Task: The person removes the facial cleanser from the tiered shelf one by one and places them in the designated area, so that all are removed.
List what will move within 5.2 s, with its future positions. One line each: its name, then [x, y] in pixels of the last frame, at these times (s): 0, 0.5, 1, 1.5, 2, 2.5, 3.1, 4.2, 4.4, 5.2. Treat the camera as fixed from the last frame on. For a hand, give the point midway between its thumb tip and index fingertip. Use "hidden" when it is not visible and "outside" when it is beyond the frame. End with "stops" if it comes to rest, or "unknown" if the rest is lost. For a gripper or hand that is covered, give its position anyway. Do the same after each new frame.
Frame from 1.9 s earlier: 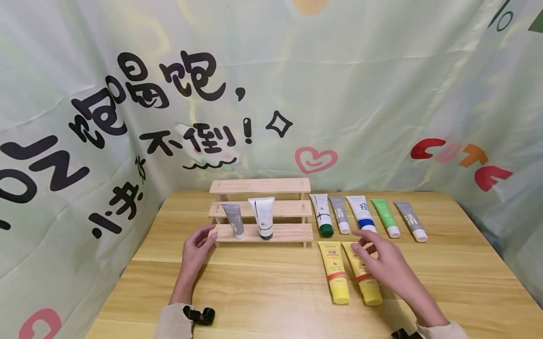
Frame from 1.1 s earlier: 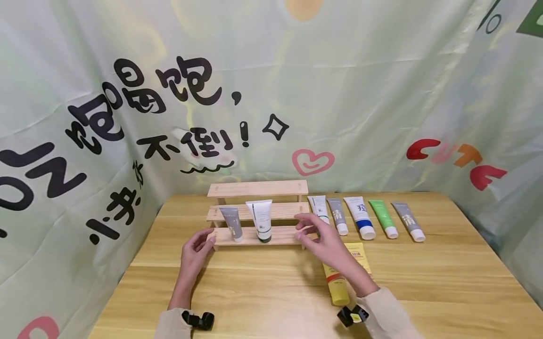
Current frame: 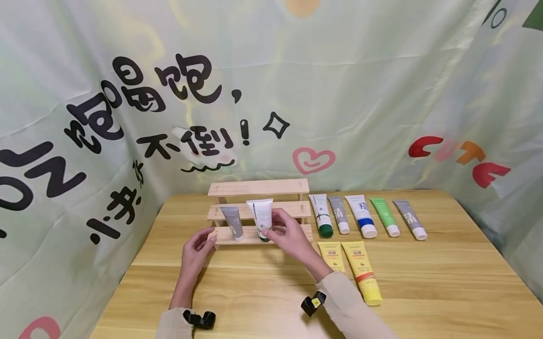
white cleanser tube with green cap: [263, 219] [263, 220] [268, 220] [276, 223] [285, 227] [306, 234] [336, 242] [381, 261] [387, 263] [392, 275]
right hand: [268, 222] [267, 222] [271, 225] [278, 226] [290, 229] [311, 235] [341, 242] [389, 256] [394, 258] [400, 272]

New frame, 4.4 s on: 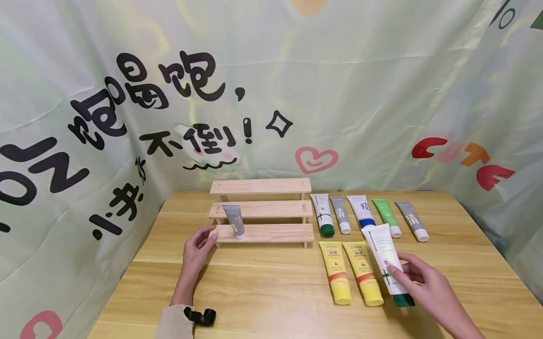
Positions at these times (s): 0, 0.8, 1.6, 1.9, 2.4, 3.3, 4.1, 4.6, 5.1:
white cleanser tube with green cap: [389, 264] [394, 276] stops
right hand: [396, 259] [401, 273] [400, 267] [403, 262] [362, 249] [291, 232] [257, 224] [241, 220] [242, 223]

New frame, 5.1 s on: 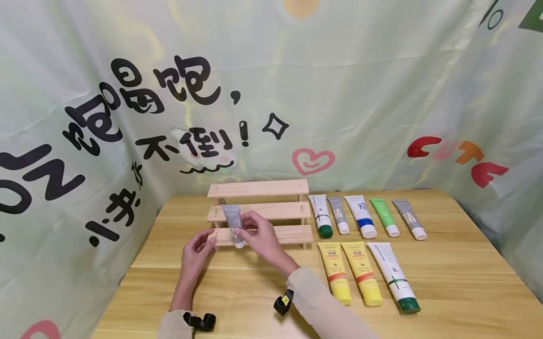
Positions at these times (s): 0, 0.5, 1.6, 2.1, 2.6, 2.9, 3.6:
gray cleanser tube with white cap: [235, 225] [247, 226] [315, 238] [355, 243] [400, 249] [410, 256] [411, 269]
right hand: [240, 226] [252, 227] [320, 235] [361, 239] [406, 243] [418, 248] [417, 261]

